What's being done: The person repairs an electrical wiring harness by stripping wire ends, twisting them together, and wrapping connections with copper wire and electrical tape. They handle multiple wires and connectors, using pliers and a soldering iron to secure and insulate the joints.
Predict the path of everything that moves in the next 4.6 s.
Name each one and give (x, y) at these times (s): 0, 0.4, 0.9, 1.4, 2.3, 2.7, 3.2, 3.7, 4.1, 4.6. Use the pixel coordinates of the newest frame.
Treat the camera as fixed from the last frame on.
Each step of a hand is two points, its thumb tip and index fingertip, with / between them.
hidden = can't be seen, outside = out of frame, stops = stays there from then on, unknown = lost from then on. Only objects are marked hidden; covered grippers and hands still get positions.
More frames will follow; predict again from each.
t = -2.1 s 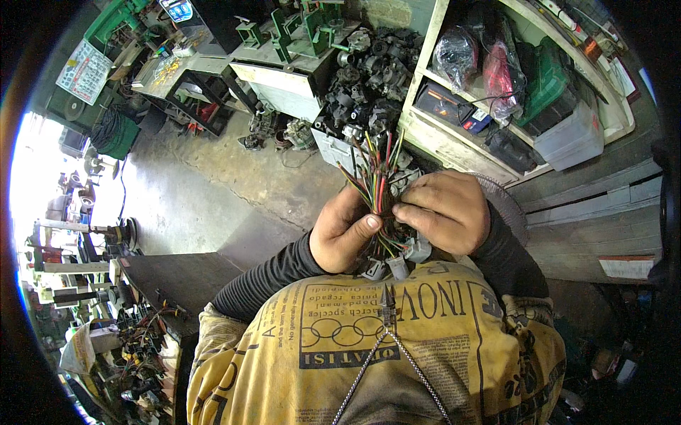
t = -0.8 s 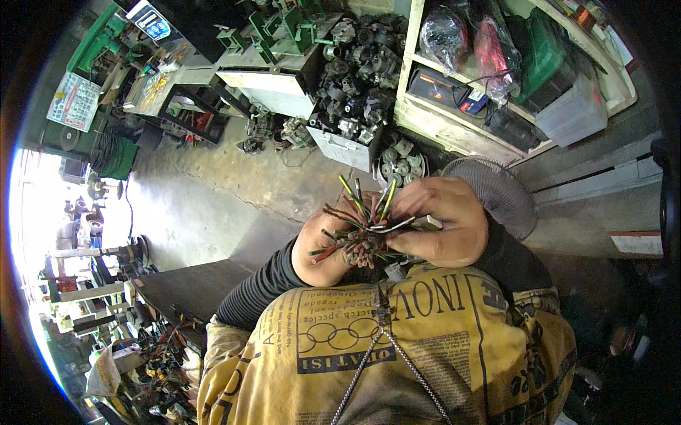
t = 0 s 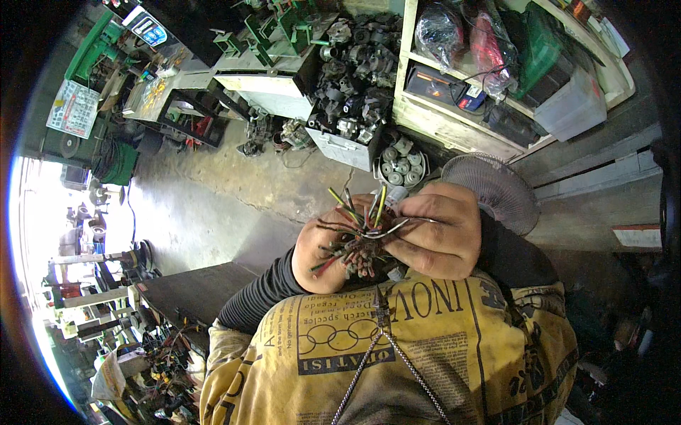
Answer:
wire bundle with light grey connectors: (366, 236) (371, 229) (364, 219) (341, 198) (370, 212) (340, 194) (359, 196) (377, 216) (350, 192) (362, 202)
left hand: (367, 250)/(377, 228) (364, 241)/(369, 222) (348, 237)/(364, 222) (333, 207)/(340, 173) (356, 220)/(366, 197) (340, 195)/(348, 169) (351, 194)/(366, 170) (356, 216)/(372, 198) (346, 194)/(348, 166) (350, 206)/(366, 176)
right hand: (404, 246)/(393, 241) (393, 248)/(394, 233) (377, 226)/(372, 229) (374, 201)/(374, 188) (376, 213)/(371, 208) (381, 173)/(384, 168) (378, 193)/(384, 185) (388, 215)/(375, 210) (388, 177)/(387, 178) (379, 200)/(385, 192)

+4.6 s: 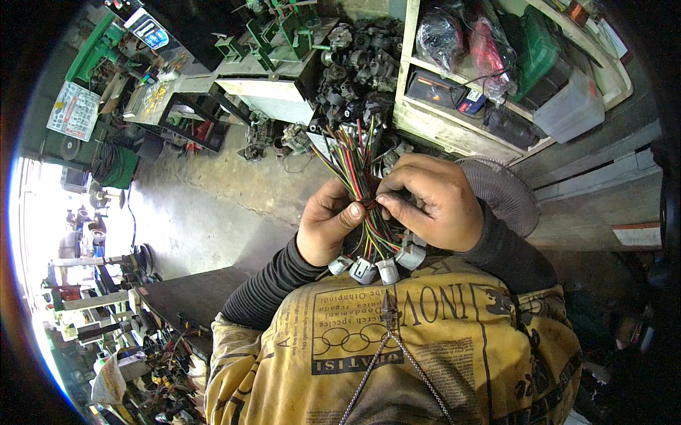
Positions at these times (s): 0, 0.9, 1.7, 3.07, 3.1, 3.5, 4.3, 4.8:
wire bundle with light grey connectors: (368, 204) (363, 195) (352, 178) (183, 390) (181, 391) (172, 404) outside outside
left hand: (357, 208)/(372, 179) (355, 196)/(352, 170) (345, 184)/(339, 165) (195, 384)/(194, 386) (193, 386)/(192, 388) (188, 409)/(191, 412) outside outside
right hand: (385, 202)/(391, 194) (370, 200)/(367, 203) (372, 188)/(351, 170) (181, 324)/(175, 330) (176, 321)/(171, 327) (160, 380)/(159, 387) (144, 410)/(141, 409) (146, 371)/(140, 372)

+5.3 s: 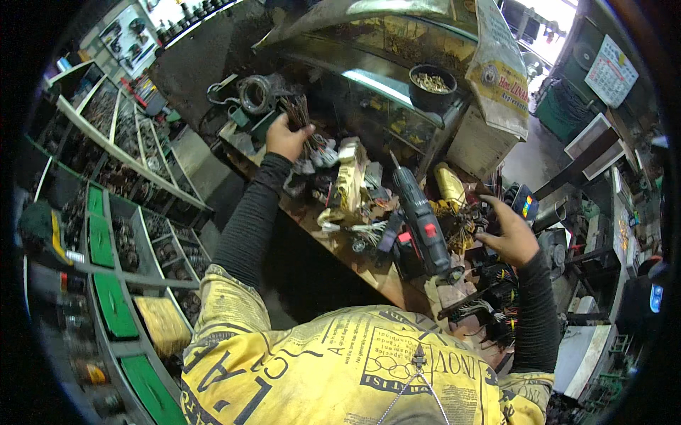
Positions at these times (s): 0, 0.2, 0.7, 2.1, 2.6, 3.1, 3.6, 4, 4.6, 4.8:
wire bundle with light grey connectors: (308, 136) (305, 124) (363, 44) (371, 42) (371, 42) (371, 42) (371, 42) (371, 42) (371, 42) (356, 41)
wire bundle with yellow connectors: (462, 225) (461, 219) (465, 219) (534, 192) (527, 264) (405, 285) (248, 228) (234, 179) (227, 138) (224, 130)
left hand: (311, 127)/(302, 119) (316, 114)/(308, 107) (351, 31)/(351, 38) (440, 308)/(463, 293) (485, 182)/(496, 157) (371, 142)/(392, 162) (231, 82)/(260, 87) (205, 46)/(231, 50) (196, 66)/(205, 78) (192, 76)/(200, 83)
right hand: (482, 234)/(484, 196) (463, 232)/(473, 195) (458, 230)/(469, 198) (570, 194)/(579, 172) (566, 255)/(574, 232) (447, 284)/(430, 248) (303, 244)/(271, 176) (308, 180)/(347, 117) (385, 61)/(396, 48) (356, 54)/(360, 33)

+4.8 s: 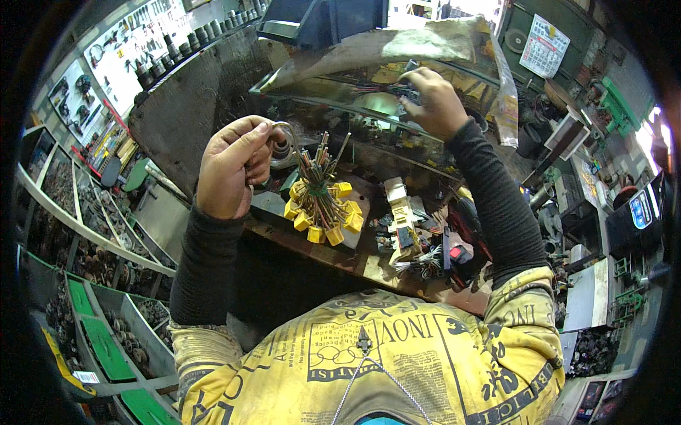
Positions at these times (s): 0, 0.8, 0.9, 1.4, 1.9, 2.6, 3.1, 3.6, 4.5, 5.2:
wire bundle with yellow connectors: (319, 193) (307, 197) (318, 195) (358, 182) (356, 185) (365, 183) stops
taped wire bundle with dark connectors: hidden hidden hidden hidden hidden hidden (536, 199) (490, 189) (603, 238) (572, 260)
left hand: (262, 123)/(277, 133) (251, 131)/(263, 142) (262, 124)/(274, 136) (316, 109)/(321, 118) (305, 122)/(310, 124) (276, 137)/(279, 132) (374, 308)/(372, 305) (391, 346)/(386, 338) (494, 199)/(486, 191) (492, 191)/(486, 186)
right hand: (406, 100)/(406, 79) (352, 149)/(325, 119) (352, 180)/(332, 148) (361, 175)/(360, 161) (373, 180)/(379, 155) (440, 283)/(442, 266) (561, 275)/(557, 258) (490, 195)/(493, 191) (605, 242)/(599, 239) (573, 251)/(568, 249)

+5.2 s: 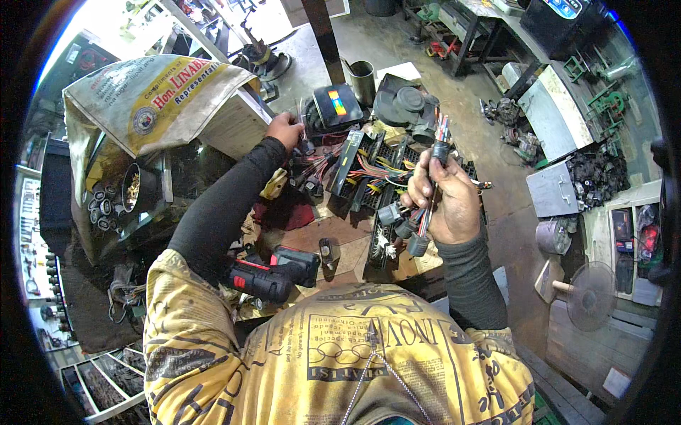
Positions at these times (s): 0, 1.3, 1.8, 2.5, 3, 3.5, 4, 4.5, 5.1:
taped wire bundle with dark connectors: (429, 191) (383, 241) (371, 270) (361, 275) (333, 277) (331, 275) (316, 273) (312, 264) (347, 268)
left hand: (302, 125)/(295, 124) (357, 208)/(372, 205) (381, 280)/(383, 246) (376, 279)/(386, 253) (334, 241)/(359, 246) (327, 251)/(342, 258) (342, 297)/(334, 250) (346, 279)/(336, 251) (368, 289)/(366, 274)
right hand: (437, 157)/(423, 160) (383, 207)/(365, 200) (368, 244)/(360, 239) (369, 214)/(346, 207) (395, 282)/(386, 248) (377, 308)/(374, 302) (373, 317)/(375, 314) (375, 308)/(368, 308) (393, 275)/(399, 257)

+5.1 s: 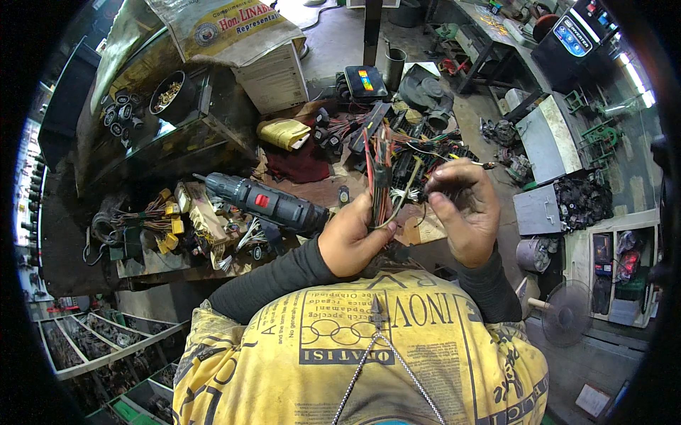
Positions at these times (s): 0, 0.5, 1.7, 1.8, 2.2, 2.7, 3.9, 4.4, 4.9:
taped wire bundle with dark connectors: (381, 197) (391, 195) (405, 226) (406, 232) (368, 197) (356, 197) (379, 221) (372, 215) (363, 209)
left hand: (393, 225)/(393, 211) (381, 228)/(382, 195) (383, 248)/(391, 229) (381, 251)/(390, 233) (376, 223)/(377, 214) (374, 218)/(363, 207) (377, 229)/(392, 233) (374, 222)/(389, 231) (370, 221)/(373, 216)
right hand: (429, 198)/(439, 178) (411, 194)/(414, 175) (455, 191)/(449, 184) (503, 154)/(487, 148) (441, 125)/(442, 119) (398, 123)/(389, 112) (395, 200)/(402, 164) (361, 199)/(340, 171) (361, 203)/(359, 191)

